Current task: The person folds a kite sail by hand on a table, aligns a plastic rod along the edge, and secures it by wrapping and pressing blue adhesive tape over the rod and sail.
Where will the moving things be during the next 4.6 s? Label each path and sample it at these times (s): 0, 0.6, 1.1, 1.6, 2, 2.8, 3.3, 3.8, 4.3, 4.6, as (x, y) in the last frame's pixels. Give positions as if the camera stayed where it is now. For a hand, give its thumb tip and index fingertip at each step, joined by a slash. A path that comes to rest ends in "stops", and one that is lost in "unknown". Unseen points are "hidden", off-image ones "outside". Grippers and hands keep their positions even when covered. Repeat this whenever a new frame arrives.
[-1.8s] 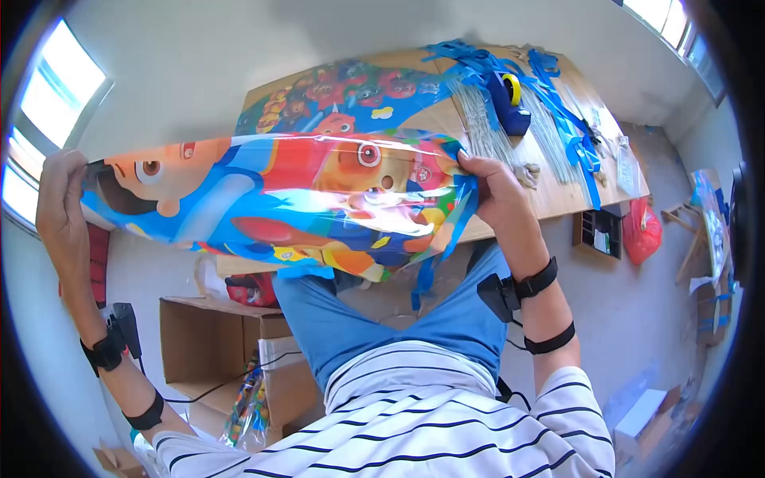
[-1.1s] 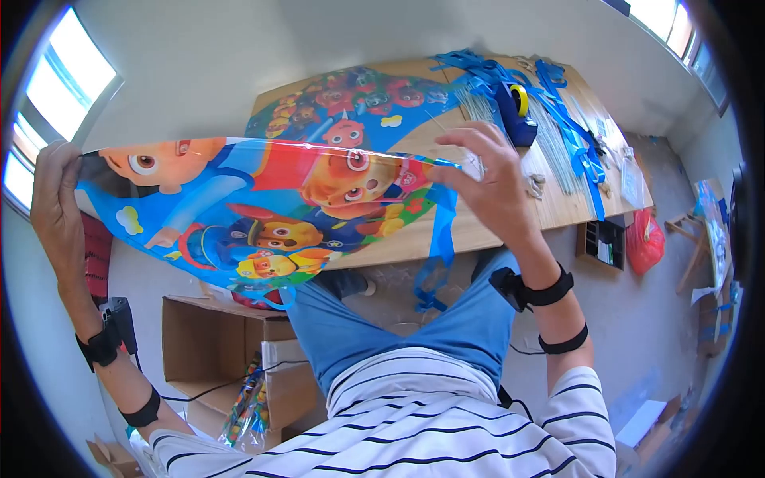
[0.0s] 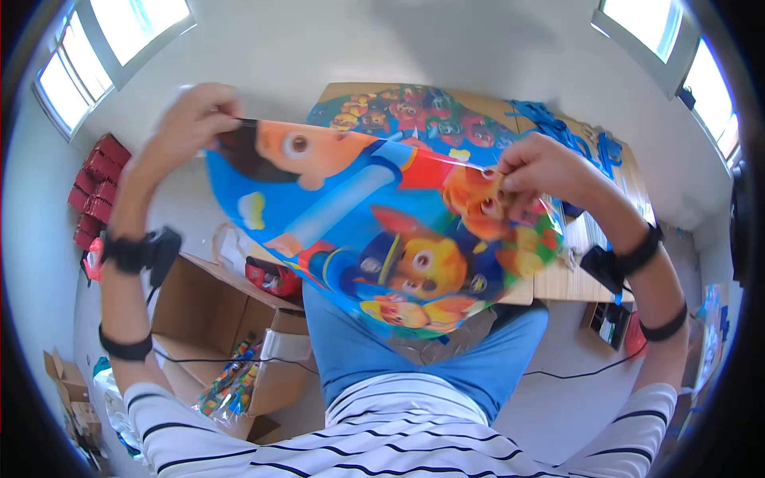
blue cartoon-printed kite sail: (377, 221) (347, 39) (407, 173) (396, 202) (390, 209) (385, 207) stops
blue plastic ribbon tail: (473, 195) (473, 80) (513, 202) stops
left hand: (229, 119)/(225, 120) (291, 63)/(295, 59) (325, 213)/(326, 209) (316, 239)/(319, 237) (312, 250)/(316, 241) (290, 246)/(286, 237) (290, 244)/(287, 241) (291, 243)/(290, 245) (293, 243)/(293, 239) (348, 279)/(342, 245)
right hand: (505, 180)/(501, 183) (485, 32)/(493, 10) (447, 227)/(460, 202) (436, 262)/(440, 235) (369, 286)/(370, 246) (366, 284)/(369, 245) (365, 284)/(367, 246) (356, 282)/(355, 244) stops

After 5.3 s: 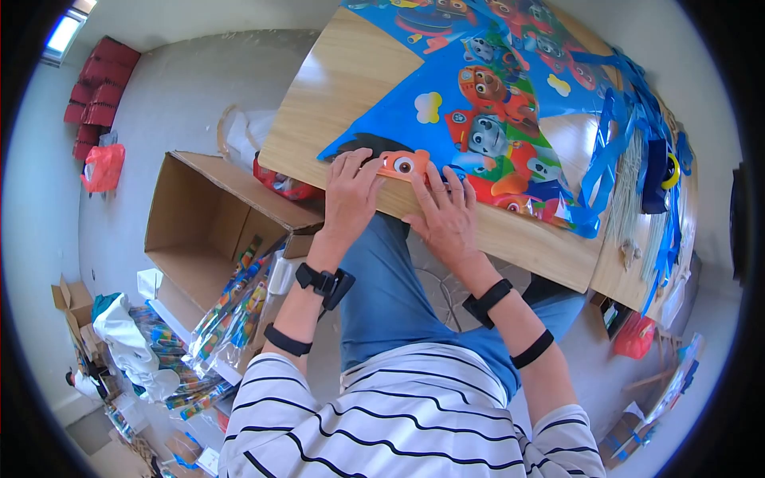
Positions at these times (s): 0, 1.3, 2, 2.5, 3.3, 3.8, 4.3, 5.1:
blue cartoon-printed kite sail: (472, 134) (466, 137) (479, 138) (489, 141) (501, 144) stops
blue plastic ribbon tail: (604, 167) (604, 167) (604, 167) (604, 167) (604, 167) (604, 167) (590, 180) (601, 181)
left hand: (374, 179)/(377, 158) (391, 216)/(402, 176) (394, 180)/(403, 150) (443, 177)/(447, 147) (454, 180)/(462, 150) (491, 194)/(499, 159) stops
right hand: (409, 216)/(421, 174) (415, 225)/(426, 180) (414, 226)/(430, 183) (433, 228)/(459, 190) (486, 244)/(522, 216) (565, 242)/(566, 241) (588, 213)/(586, 217) (592, 201)/(593, 205)

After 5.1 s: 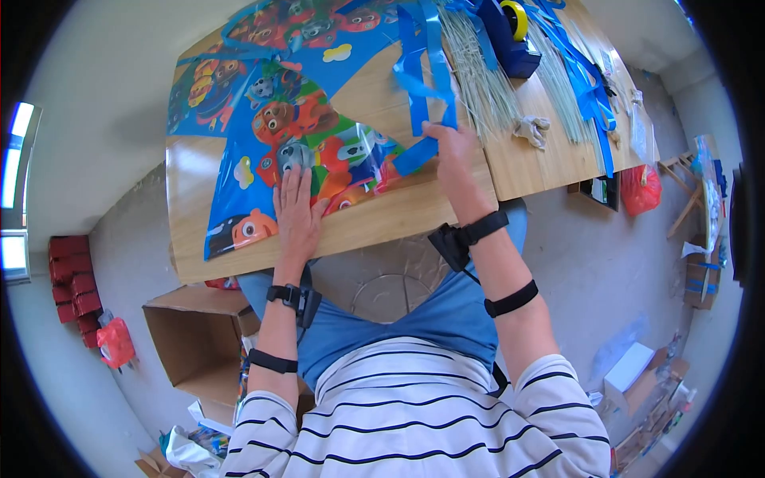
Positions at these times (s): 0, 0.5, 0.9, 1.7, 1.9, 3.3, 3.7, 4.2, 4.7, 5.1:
blue cartoon-printed kite sail: (295, 153) (295, 155) (296, 152) (295, 156) (302, 161) (302, 165) (304, 162) (304, 165) (289, 172) (282, 175)
blue plastic ribbon tail: (433, 96) (475, 112) (475, 118) (471, 117) (473, 126) (465, 115) stops
right hand: (423, 125)/(429, 127) (475, 125)/(487, 128) (428, 185)/(434, 178) (419, 180)/(424, 184) (425, 202)/(433, 209) (398, 226)/(406, 205) (354, 267)/(369, 216) (388, 254)/(418, 209) (324, 267)/(316, 213) (332, 267)/(312, 221)

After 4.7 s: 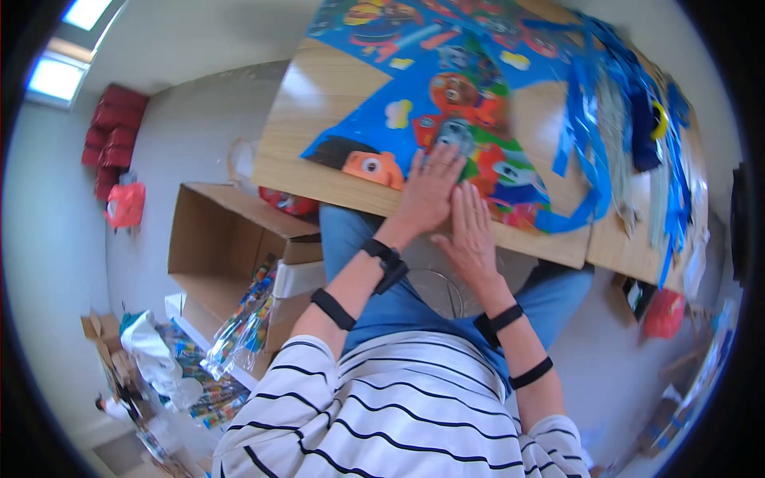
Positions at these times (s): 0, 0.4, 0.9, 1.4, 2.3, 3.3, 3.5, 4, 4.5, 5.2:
blue cartoon-printed kite sail: (445, 137) (438, 136) (436, 138) (437, 138) (437, 137) (449, 138) (456, 139) (461, 143) stops
blue plastic ribbon tail: (595, 173) (595, 173) (595, 173) (595, 173) (595, 173) hidden hidden hidden hidden (598, 189)
left hand: (454, 188)/(459, 157) (416, 214)/(422, 172) (354, 198)/(344, 152) (321, 166)/(311, 146) (311, 153)/(306, 152) (416, 234)/(425, 198) (419, 234)/(427, 198) (457, 229)/(462, 203) stops
right hand: (431, 239)/(456, 189) (431, 243)/(445, 192) (432, 241)/(443, 192) (433, 242)/(443, 192) (427, 238)/(432, 190) (425, 238)/(438, 190) (438, 246)/(462, 199) (445, 246)/(477, 205) (477, 258)/(520, 226) (570, 217)/(574, 216)

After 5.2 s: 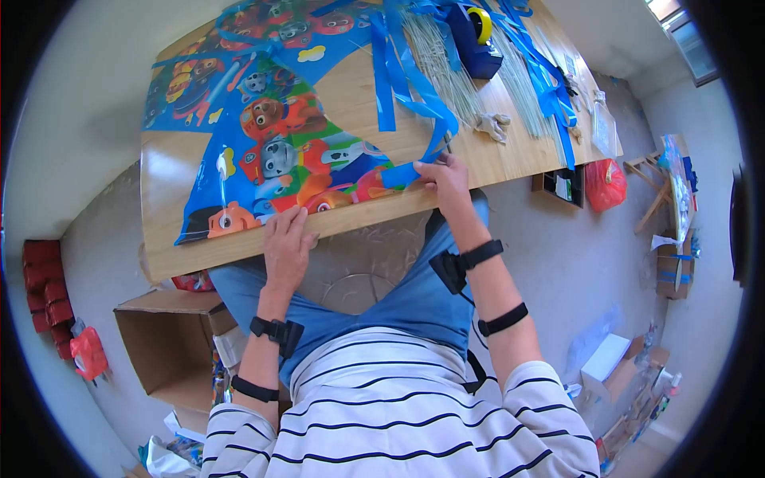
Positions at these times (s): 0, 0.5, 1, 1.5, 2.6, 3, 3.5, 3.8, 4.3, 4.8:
blue plastic ribbon tail: (440, 119) (434, 111) (510, 129) (425, 79) (260, 191) (251, 192) (246, 195) (233, 199) (275, 193) (282, 197)
left hand: (311, 236)/(303, 209) (311, 237)/(303, 210) (312, 235)/(303, 210) (313, 237)/(302, 212) (313, 238)/(304, 210) (312, 237)/(304, 210) (310, 237)/(302, 210) (295, 229)/(288, 204) (286, 209)/(279, 191) (270, 211)/(253, 203)
right hand: (416, 162)/(425, 159) (430, 134)/(426, 133) (605, 98)/(598, 90) outside (404, 173)/(389, 146) (377, 170)/(373, 147) (349, 220)/(347, 187) (334, 232)/(337, 187) stops

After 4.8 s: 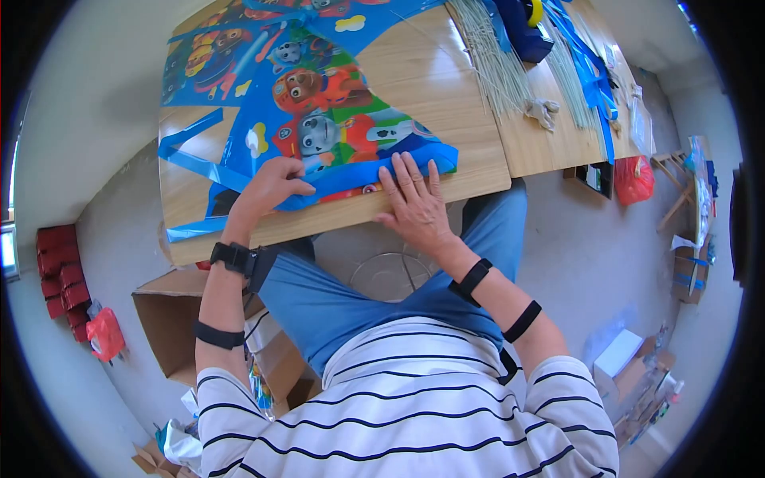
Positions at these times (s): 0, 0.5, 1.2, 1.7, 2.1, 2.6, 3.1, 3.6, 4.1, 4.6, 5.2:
right hand: (378, 219)/(385, 169) (433, 196)/(444, 160) (446, 175)/(455, 142) (436, 178)/(431, 146) (443, 167)/(443, 154) (437, 167)/(432, 151) (437, 167)/(438, 157) (441, 168)/(443, 156) (441, 168)/(441, 153) (440, 166)/(441, 154) (438, 163)/(436, 149)

